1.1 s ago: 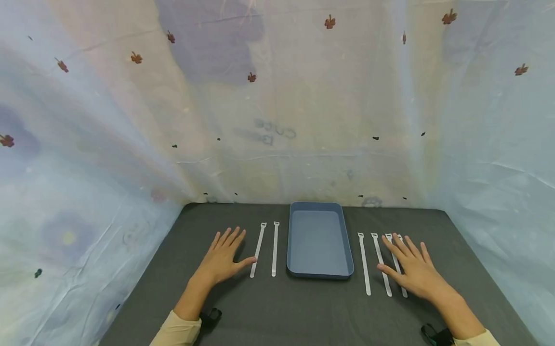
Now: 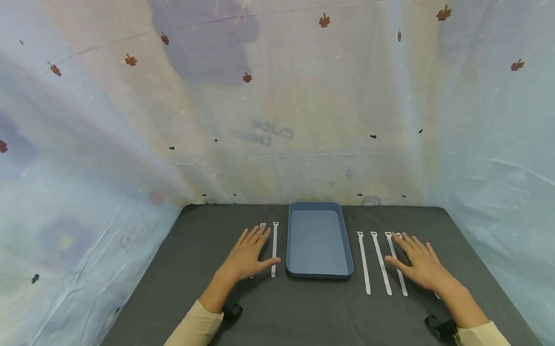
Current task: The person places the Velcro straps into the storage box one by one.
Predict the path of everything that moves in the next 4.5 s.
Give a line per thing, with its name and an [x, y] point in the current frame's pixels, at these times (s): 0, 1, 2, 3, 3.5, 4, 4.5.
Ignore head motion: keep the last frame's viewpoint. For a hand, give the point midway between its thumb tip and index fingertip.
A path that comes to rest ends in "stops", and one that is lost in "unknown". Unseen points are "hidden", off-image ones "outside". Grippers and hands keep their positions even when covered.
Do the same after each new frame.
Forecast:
white Velcro strap: [418, 265] [418, 265] [418, 265] [420, 267] [422, 266] [421, 258] [402, 249]
left hand: [270, 245] [290, 251] unknown
right hand: [388, 248] [398, 243] [404, 246] [405, 249] [408, 248] [404, 243] [389, 236]

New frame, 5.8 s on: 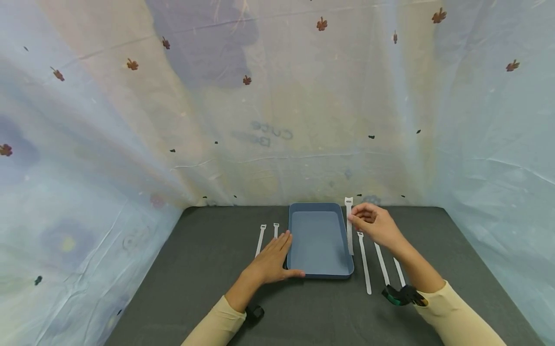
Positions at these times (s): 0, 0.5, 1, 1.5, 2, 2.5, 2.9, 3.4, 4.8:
white Velcro strap: [349, 227] [329, 230] [309, 237] [302, 238] [302, 236] [299, 238] [297, 240] [295, 240] [294, 244]
right hand: [348, 218] [327, 220] [308, 226] [301, 226] [301, 223] [299, 225] [295, 227] stops

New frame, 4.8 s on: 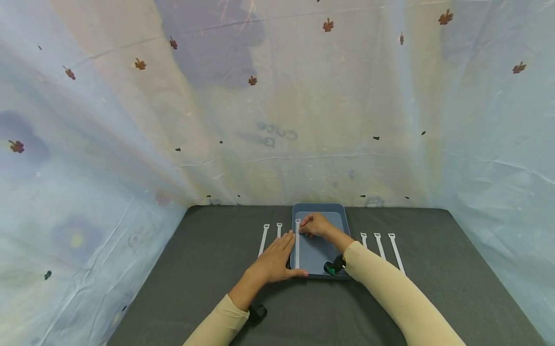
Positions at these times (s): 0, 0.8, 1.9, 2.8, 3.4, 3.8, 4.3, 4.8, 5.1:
right hand: [297, 230] [309, 221] [353, 225] [382, 231] [393, 240] [395, 243] stops

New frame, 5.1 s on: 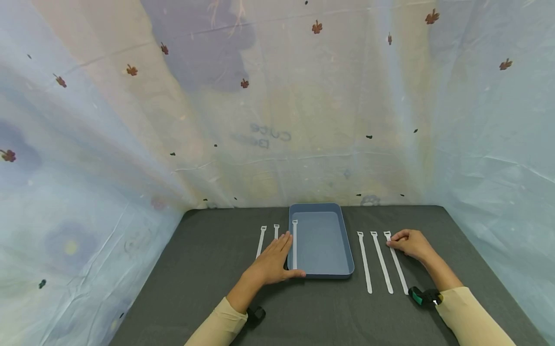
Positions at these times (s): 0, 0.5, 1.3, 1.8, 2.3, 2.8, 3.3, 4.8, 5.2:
white Velcro strap: [397, 262] [398, 262] [401, 260] [403, 259] [401, 254] [388, 245] [370, 236] [322, 233] [312, 236]
right hand: [389, 244] [389, 246] [393, 243] [394, 242] [388, 235] [376, 228] [362, 221] [317, 217] [308, 221]

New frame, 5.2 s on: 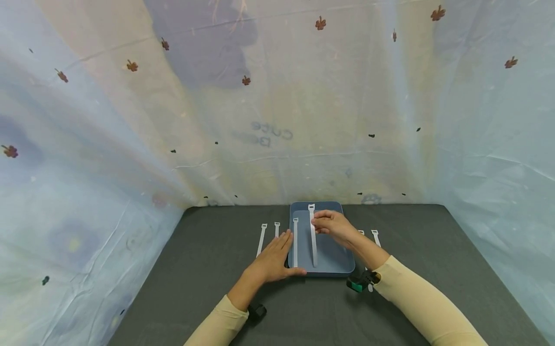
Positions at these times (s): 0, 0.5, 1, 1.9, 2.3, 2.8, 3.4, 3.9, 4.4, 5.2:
white Velcro strap: [313, 235] [310, 236] [307, 239] [305, 241] stops
right hand: [309, 220] [306, 220] [303, 222] [301, 227] [301, 228] [301, 229] [302, 229] [302, 227] [309, 225] [331, 220]

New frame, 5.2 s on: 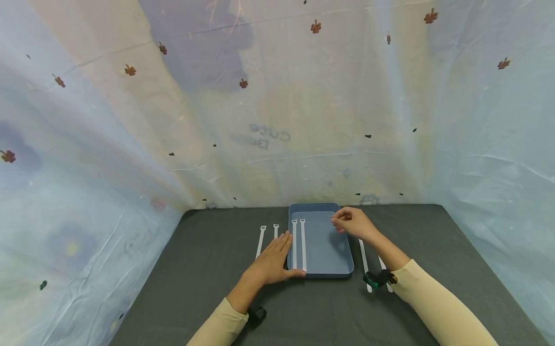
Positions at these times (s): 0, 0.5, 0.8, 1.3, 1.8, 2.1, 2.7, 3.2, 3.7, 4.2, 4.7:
right hand: [329, 221] [347, 225] [357, 227] [368, 236] [376, 241] [378, 242] [376, 242] [375, 244] [375, 245] [377, 244] [378, 241]

